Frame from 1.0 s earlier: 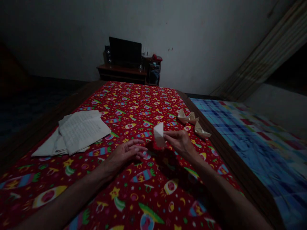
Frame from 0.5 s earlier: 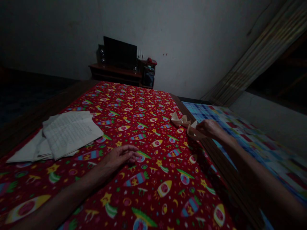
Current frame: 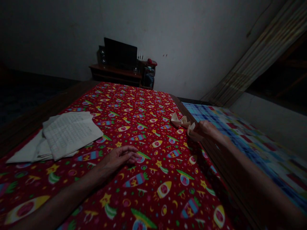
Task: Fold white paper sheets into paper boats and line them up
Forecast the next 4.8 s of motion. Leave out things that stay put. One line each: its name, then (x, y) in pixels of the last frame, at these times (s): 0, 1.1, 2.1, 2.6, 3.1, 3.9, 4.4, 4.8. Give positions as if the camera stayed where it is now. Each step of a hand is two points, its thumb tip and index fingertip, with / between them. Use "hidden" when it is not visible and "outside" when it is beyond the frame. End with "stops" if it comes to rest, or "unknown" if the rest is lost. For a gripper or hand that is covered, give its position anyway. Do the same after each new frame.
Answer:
left hand: (136, 153)/(137, 152) (137, 154)/(137, 153) (137, 154)/(137, 154) (137, 154)/(138, 155) (92, 140)/(91, 132) (96, 136)/(95, 133) (99, 137)/(96, 135) (95, 135)/(94, 136)

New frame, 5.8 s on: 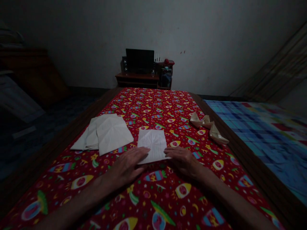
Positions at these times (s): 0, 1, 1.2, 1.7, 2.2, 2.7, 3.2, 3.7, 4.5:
white paper sheet with writing: (153, 145) (163, 151) (162, 149) (163, 147) (163, 146) (161, 145) (161, 147) (161, 149) (163, 153)
left hand: (145, 166)/(151, 153) (154, 169)/(155, 159) (152, 158)/(150, 162) (149, 151)/(147, 147) (161, 161)/(166, 151) (161, 163)/(167, 152) (162, 166)/(167, 159) (153, 168)/(161, 160) (146, 161)/(154, 150)
right hand: (171, 161)/(165, 158) (173, 168)/(169, 169) (173, 156)/(172, 162) (171, 148)/(175, 156) (170, 148)/(175, 156) (171, 148)/(175, 156) (169, 161)/(165, 150) (172, 183)/(169, 161) (160, 166)/(153, 158)

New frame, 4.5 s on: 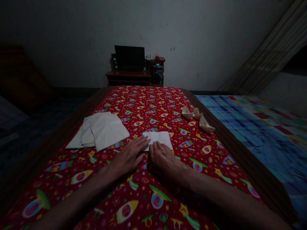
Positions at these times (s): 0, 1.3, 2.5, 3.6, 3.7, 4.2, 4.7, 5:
left hand: (143, 153)/(150, 142) (149, 148)/(149, 147) (160, 158)/(167, 148) (154, 162)/(159, 150) (153, 162)/(158, 151) (150, 162)/(157, 155) (146, 156)/(154, 145) (148, 151)/(155, 140)
right hand: (156, 156)/(150, 150) (168, 150)/(169, 155) (167, 145)/(172, 153) (165, 167)/(162, 152) (167, 167)/(163, 153) (174, 151)/(170, 150) (168, 145)/(169, 148) (166, 150)/(164, 152)

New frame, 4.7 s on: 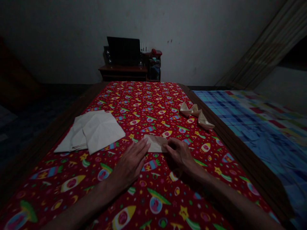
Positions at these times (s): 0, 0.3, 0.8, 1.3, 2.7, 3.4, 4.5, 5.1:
white paper sheet with writing: (156, 144) (157, 141) (155, 149) (156, 150) (155, 152) (154, 150) (158, 154) (154, 153)
left hand: (143, 156)/(151, 145) (145, 152)/(152, 141) (150, 168)/(149, 170) (150, 159)/(147, 163) (150, 176)/(158, 164) (149, 171)/(149, 169) (141, 171)/(157, 161) (141, 172)/(157, 159)
right hand: (166, 145)/(167, 147) (165, 151)/(163, 152) (163, 165)/(163, 167) (164, 160)/(165, 162) (163, 173)/(162, 167) (162, 153)/(165, 151) (170, 170)/(162, 163) (161, 155)/(162, 158)

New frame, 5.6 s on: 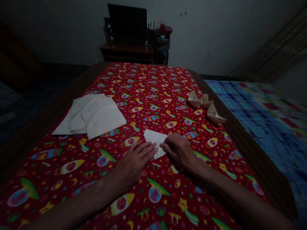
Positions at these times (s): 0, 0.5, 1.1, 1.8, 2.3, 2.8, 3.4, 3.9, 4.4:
left hand: (141, 161)/(159, 150) (141, 167)/(162, 156) (140, 169)/(161, 158) (141, 169)/(161, 158) (147, 151)/(159, 146) (156, 142)/(154, 140) (156, 140)/(153, 141) (156, 140)/(154, 138) (149, 149)/(160, 141)
right hand: (163, 145)/(166, 147) (163, 144)/(166, 147) (163, 144)/(166, 147) (170, 166)/(163, 151) (169, 165)/(159, 153) (168, 165)/(157, 154) (168, 165)/(158, 154) (166, 162)/(157, 148) (166, 161)/(157, 149)

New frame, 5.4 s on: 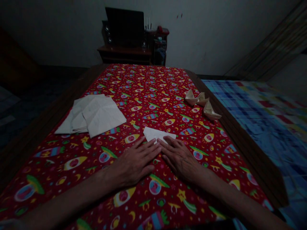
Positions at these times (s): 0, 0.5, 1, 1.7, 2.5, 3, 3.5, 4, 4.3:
left hand: (151, 167)/(160, 151) (155, 160)/(161, 150) (157, 151)/(161, 143) (157, 141)/(158, 128) (157, 141)/(158, 128) (157, 139)/(154, 135) (149, 139)/(149, 141) (152, 159)/(163, 147) (148, 154)/(152, 139)
right hand: (165, 156)/(155, 146) (166, 154)/(157, 144) (175, 150)/(170, 147) (170, 139)/(171, 138) (174, 138)/(170, 141) (168, 141)/(167, 141) (169, 146)/(165, 144) (172, 155)/(161, 146) (177, 158)/(167, 148)

